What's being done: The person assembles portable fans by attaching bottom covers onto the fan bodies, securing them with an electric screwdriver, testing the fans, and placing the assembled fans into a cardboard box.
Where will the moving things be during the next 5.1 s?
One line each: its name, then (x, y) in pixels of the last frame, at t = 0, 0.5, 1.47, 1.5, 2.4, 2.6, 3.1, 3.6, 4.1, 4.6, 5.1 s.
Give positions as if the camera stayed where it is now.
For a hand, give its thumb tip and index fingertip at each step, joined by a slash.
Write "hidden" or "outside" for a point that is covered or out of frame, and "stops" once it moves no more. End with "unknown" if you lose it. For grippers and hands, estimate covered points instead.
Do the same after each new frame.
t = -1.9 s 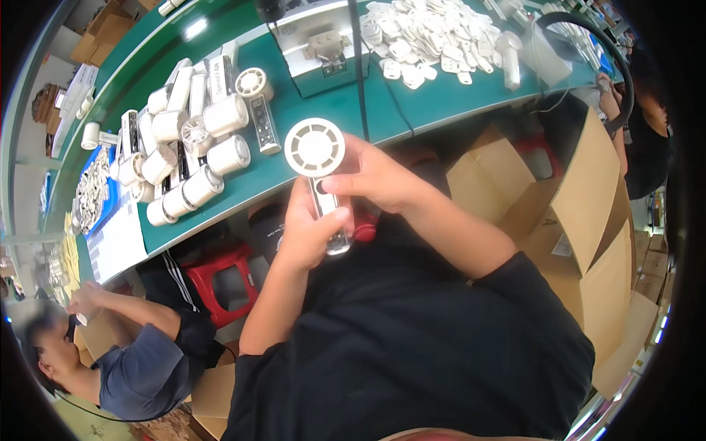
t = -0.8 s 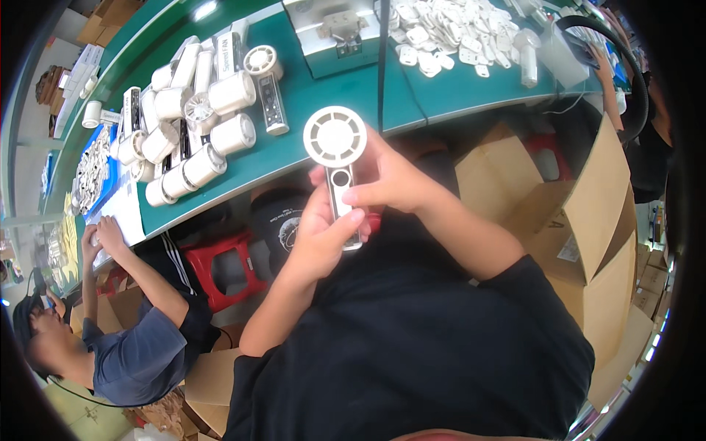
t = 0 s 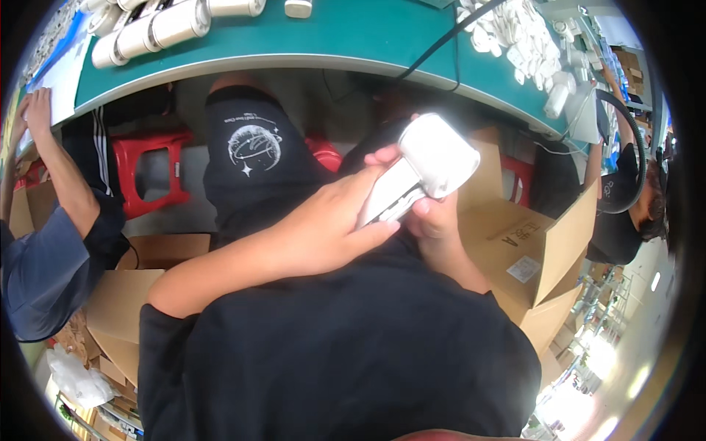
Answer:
white handheld fan: (417, 174) (417, 168) (389, 125) (389, 122) (535, 73) (526, 60) outside outside outside stops
left hand: (393, 223)/(390, 177) (392, 223)/(394, 168) (383, 180)/(383, 146) (384, 181)/(386, 144) (388, 26)/(391, 26) (383, 26)/(389, 24) (382, 21)/(387, 21) (378, 27)/(380, 27) stops
right hand: (414, 202)/(399, 139) (416, 195)/(403, 140) (393, 156)/(387, 99) (388, 159)/(382, 105) (516, 80)/(514, 60) (508, 68)/(506, 49) (525, 2)/outside outside outside stops

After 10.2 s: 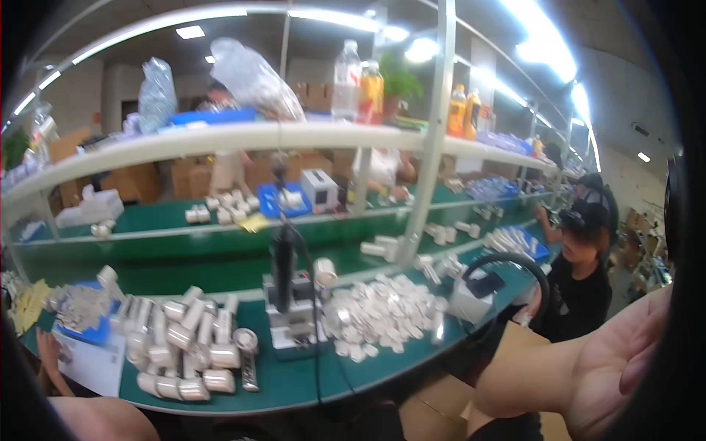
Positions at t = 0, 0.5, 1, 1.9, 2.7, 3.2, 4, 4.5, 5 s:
white handheld fan: (439, 316) (439, 316) (445, 311) (283, 384) (304, 373) (295, 371) stops
white plastic bottom cover: hidden hidden hidden (376, 346) (301, 364) (292, 359) stops
black electric screwdriver: (284, 265) (284, 265) (284, 265) (284, 265) (284, 265) (285, 267) (309, 291) stops
right hand: (605, 388)/(605, 387) (451, 309)/(458, 298) (443, 327)/(454, 321) (372, 350)/(379, 345) (294, 362)/(295, 354) (270, 286)/(279, 265) (293, 301)/(300, 290) (294, 297)/(301, 283) (294, 303)/(300, 289)

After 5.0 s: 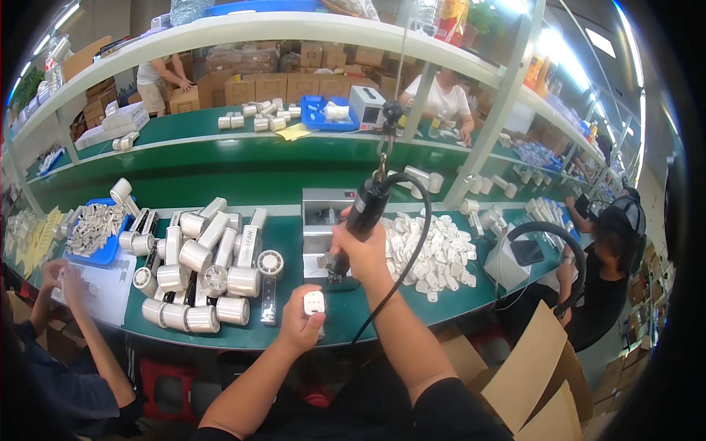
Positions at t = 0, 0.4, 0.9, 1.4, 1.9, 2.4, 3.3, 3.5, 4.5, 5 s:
black electric screwdriver: (360, 223) (398, 172) (412, 185) (356, 216) (393, 225) (386, 225) (358, 219) (363, 216) (382, 219) (372, 221)
right hand: (334, 231)/(344, 214) (365, 173)/(379, 156) (385, 187)/(397, 171) (332, 224)/(342, 210) (358, 236)/(369, 213) (343, 243)/(354, 214) (332, 224)/(342, 215) (335, 226)/(345, 212) (346, 234)/(354, 205) (330, 247)/(343, 217)

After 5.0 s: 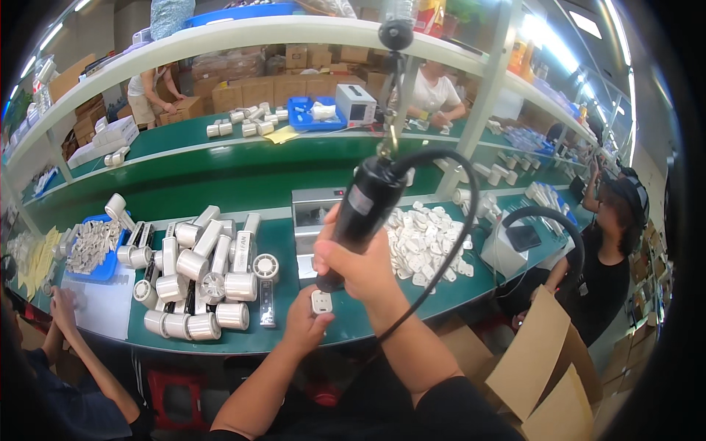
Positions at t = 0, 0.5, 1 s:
white handheld fan: (321, 312) (297, 318) (292, 319)
white plastic bottom cover: (321, 302) (285, 303) (277, 306)
black electric screwdriver: (360, 218) (345, 194) (345, 194)
left hand: (333, 313)/(321, 289) (302, 317)/(282, 289) (295, 321)/(272, 292)
right hand: (318, 248)/(330, 216) (345, 246)/(348, 215) (339, 302)/(341, 301)

